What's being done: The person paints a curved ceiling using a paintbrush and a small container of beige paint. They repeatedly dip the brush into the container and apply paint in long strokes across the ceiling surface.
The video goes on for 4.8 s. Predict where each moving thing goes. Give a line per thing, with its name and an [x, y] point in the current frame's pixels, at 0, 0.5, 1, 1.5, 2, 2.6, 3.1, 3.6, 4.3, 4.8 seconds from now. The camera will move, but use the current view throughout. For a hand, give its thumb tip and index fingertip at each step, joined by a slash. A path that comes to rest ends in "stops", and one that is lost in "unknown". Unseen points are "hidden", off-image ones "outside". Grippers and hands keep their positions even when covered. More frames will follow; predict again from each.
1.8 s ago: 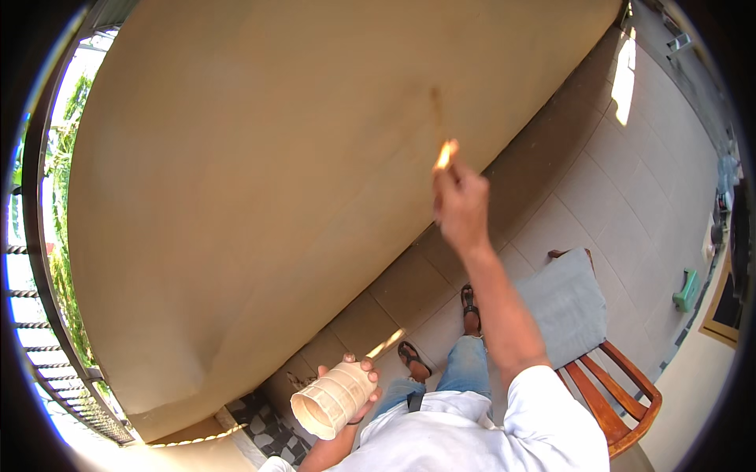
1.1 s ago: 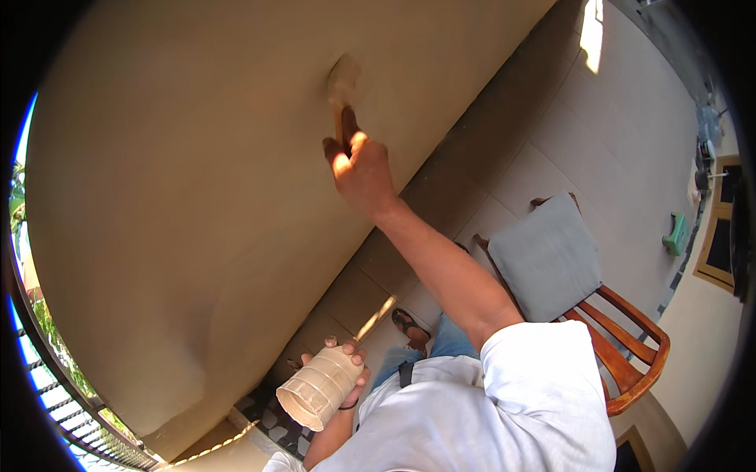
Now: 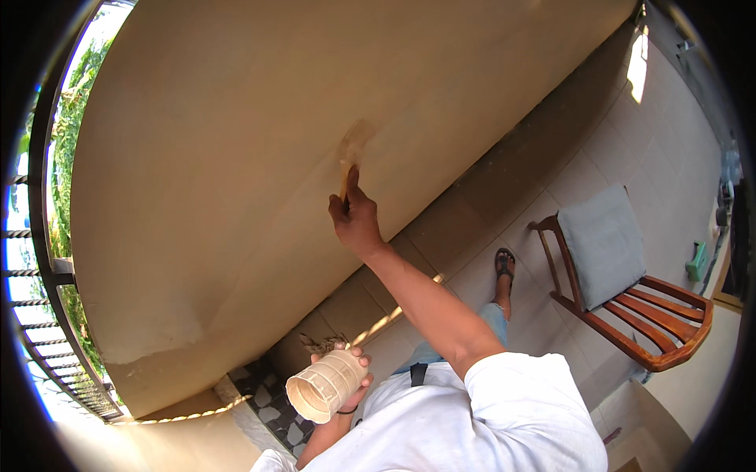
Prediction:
wooden paintbrush with orange handle tip: [346, 169] [397, 148] [322, 250] [454, 131] [353, 243] [340, 228] [423, 146] [495, 149] [416, 307] [437, 307]
small ribbed beige paint container: [326, 385] [326, 382] [325, 397] [325, 388] [316, 379] [325, 385] [345, 374] [355, 367] [331, 374] [328, 377]
left hand: [311, 356]/[338, 347] [310, 350]/[340, 341] [308, 364]/[338, 352] [310, 354]/[340, 345] [302, 348]/[331, 341] [311, 353]/[338, 345] [325, 349]/[346, 341] [329, 343]/[347, 335] [312, 352]/[328, 351] [310, 358]/[322, 358]
right hand: [338, 196]/[357, 164] [396, 161]/[388, 175] [327, 245]/[333, 266] [460, 138]/[449, 149] [363, 236]/[369, 254] [343, 223]/[349, 242] [434, 148]/[426, 168] [488, 140]/[481, 156] [422, 329]/[421, 301] [467, 299]/[453, 292]

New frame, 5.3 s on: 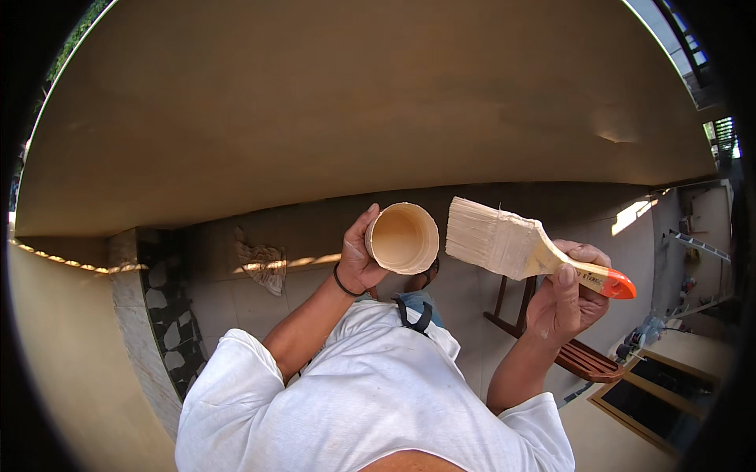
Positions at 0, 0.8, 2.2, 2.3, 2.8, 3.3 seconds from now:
wooden paintbrush with orange handle tip: [541, 254] [451, 239] [474, 252] [481, 250] [494, 248] [487, 239]
small ribbed beige paint container: [402, 238] [418, 244] [415, 245] [414, 242] [420, 241] [423, 234]
left hand: [368, 208]/[397, 210] [388, 206]/[414, 211] [387, 206]/[415, 215] [390, 206]/[416, 215] [398, 203]/[422, 213] [400, 199]/[427, 207]
right hand: [560, 269]/[574, 250] [443, 240]/[454, 230] [468, 252]/[482, 246] [476, 251]/[490, 246] [494, 248]/[505, 242] [514, 238]/[505, 234]

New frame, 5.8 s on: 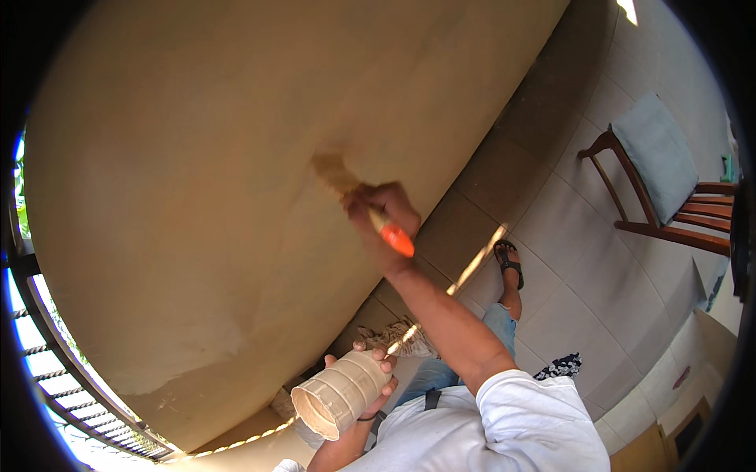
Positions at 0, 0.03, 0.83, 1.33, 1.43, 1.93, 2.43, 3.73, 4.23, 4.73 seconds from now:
wooden paintbrush with orange handle tip: [359, 201] [353, 217] [314, 247] [412, 85] [334, 178] [484, 27] [367, 177] outside [474, 24] [432, 35]
small ribbed beige paint container: [339, 394] [339, 395] [335, 397] [340, 391] [341, 394] [341, 388] [355, 375] [361, 366] [362, 360] [353, 377]
left hand: [324, 358]/[356, 348] [324, 359]/[356, 348] [320, 356]/[353, 344] [323, 360]/[352, 349] [323, 361]/[352, 349] [324, 353]/[356, 342] [335, 332]/[377, 315] [343, 320]/[387, 304] [344, 312]/[388, 299] [337, 334]/[377, 321]
right hand: [355, 200]/[364, 201] [351, 209]/[359, 210] [316, 239]/[325, 239] [402, 89]/[412, 96] [329, 181]/[339, 180] [490, 17]/[482, 21] [362, 168]/[371, 166] outside [479, 17]/[473, 26] [419, 39]/[434, 41]

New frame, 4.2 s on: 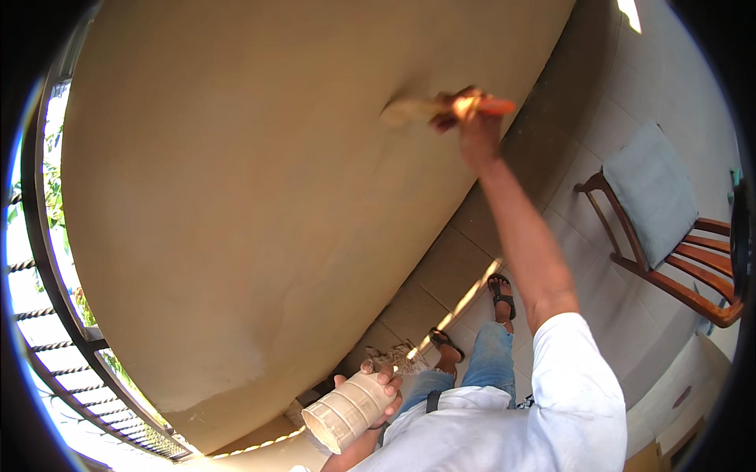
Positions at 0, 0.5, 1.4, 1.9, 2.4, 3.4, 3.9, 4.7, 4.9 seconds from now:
wooden paintbrush with orange handle tip: [445, 110] [400, 136] [343, 262] [316, 288] [345, 268] [422, 307] [385, 316] [305, 344] [320, 353]
small ribbed beige paint container: [346, 412] [342, 419] [338, 424] [318, 426] [309, 428] [321, 408] [336, 424] [315, 431] [315, 432]
left hand: [335, 379]/[364, 374] [332, 389]/[359, 383] [329, 397]/[353, 393] [311, 404]/[329, 403] [302, 408]/[318, 406] [307, 387]/[319, 380] [325, 404]/[339, 399] [307, 415]/[319, 412] [306, 416]/[317, 413]
right hand: [449, 103]/[445, 110] [387, 143]/[402, 141] [345, 269]/[344, 258] [319, 296]/[316, 291] [350, 273]/[344, 261] [445, 321]/[443, 312] [410, 335]/[401, 325] [312, 349]/[314, 361] [329, 356]/[327, 368]

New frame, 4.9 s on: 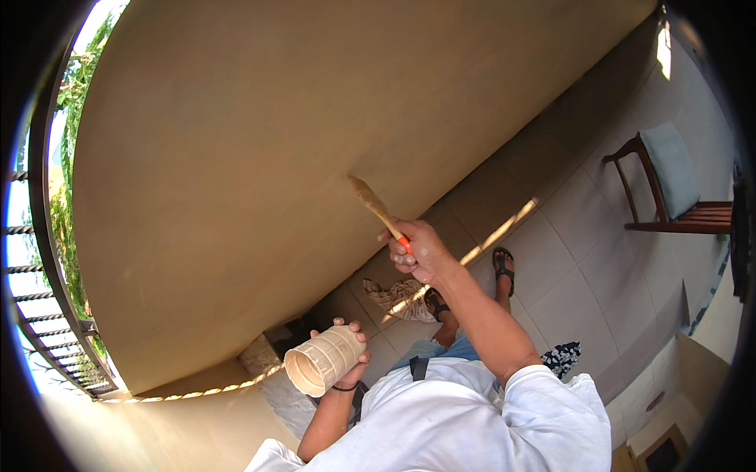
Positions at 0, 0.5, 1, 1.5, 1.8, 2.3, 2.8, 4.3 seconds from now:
wooden paintbrush with orange handle tip: [379, 211] [517, 78] [388, 170] [394, 130] [397, 144] [402, 133] [508, 26] [132, 471]
small ribbed beige paint container: [324, 360] [349, 365] [342, 364] [344, 364] [345, 360] [347, 355] [351, 355] [359, 310]
left hand: [312, 332]/[337, 323] [334, 335]/[362, 325] [327, 336]/[353, 327] [329, 337]/[353, 327] [330, 332]/[355, 323] [331, 327]/[356, 318] [333, 327]/[359, 317] [357, 284]/[382, 282]
right hand: [393, 219]/[384, 238] [521, 84]/[506, 91] [406, 171]/[408, 195] [409, 135]/[404, 163] [420, 151]/[427, 174] [418, 140]/[418, 165] [526, 27]/[527, 44] outside

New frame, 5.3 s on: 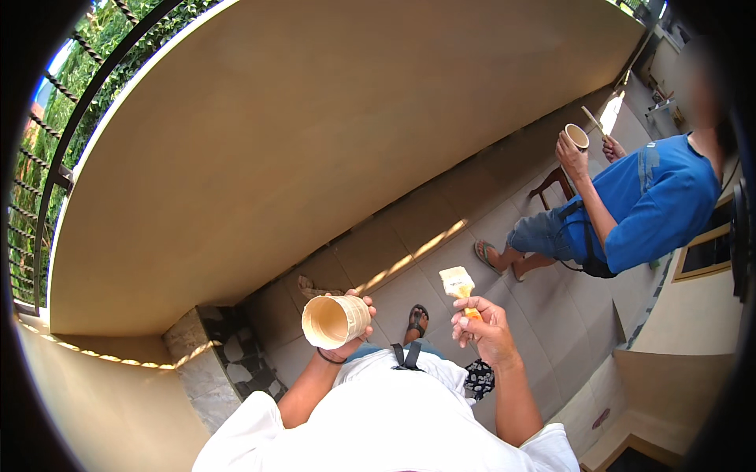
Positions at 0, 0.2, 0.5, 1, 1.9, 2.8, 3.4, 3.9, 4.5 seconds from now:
wooden paintbrush with orange handle tip: [463, 296] [453, 296] [440, 298] [399, 329] [289, 328] [293, 331] [310, 321] [343, 299] [410, 165]
small ribbed beige paint container: [334, 321] [328, 325] [299, 331] [315, 318] [317, 321] [319, 317] [315, 314] [311, 309] [268, 308]
left hand: [324, 296]/[352, 293] [314, 302]/[342, 298] [284, 318]/[313, 308] [284, 303]/[311, 296] [282, 299]/[301, 295] [286, 297]/[306, 294] [283, 297]/[307, 291] [283, 292]/[305, 288] [258, 284]/[282, 276]
right hand: [462, 322]/[458, 301] [438, 327]/[442, 300] [448, 301]/[454, 287] [422, 346]/[434, 329] [290, 333]/[290, 326] [295, 331]/[295, 327] [314, 320]/[320, 314] [363, 289]/[360, 288] [419, 169]/[421, 173]

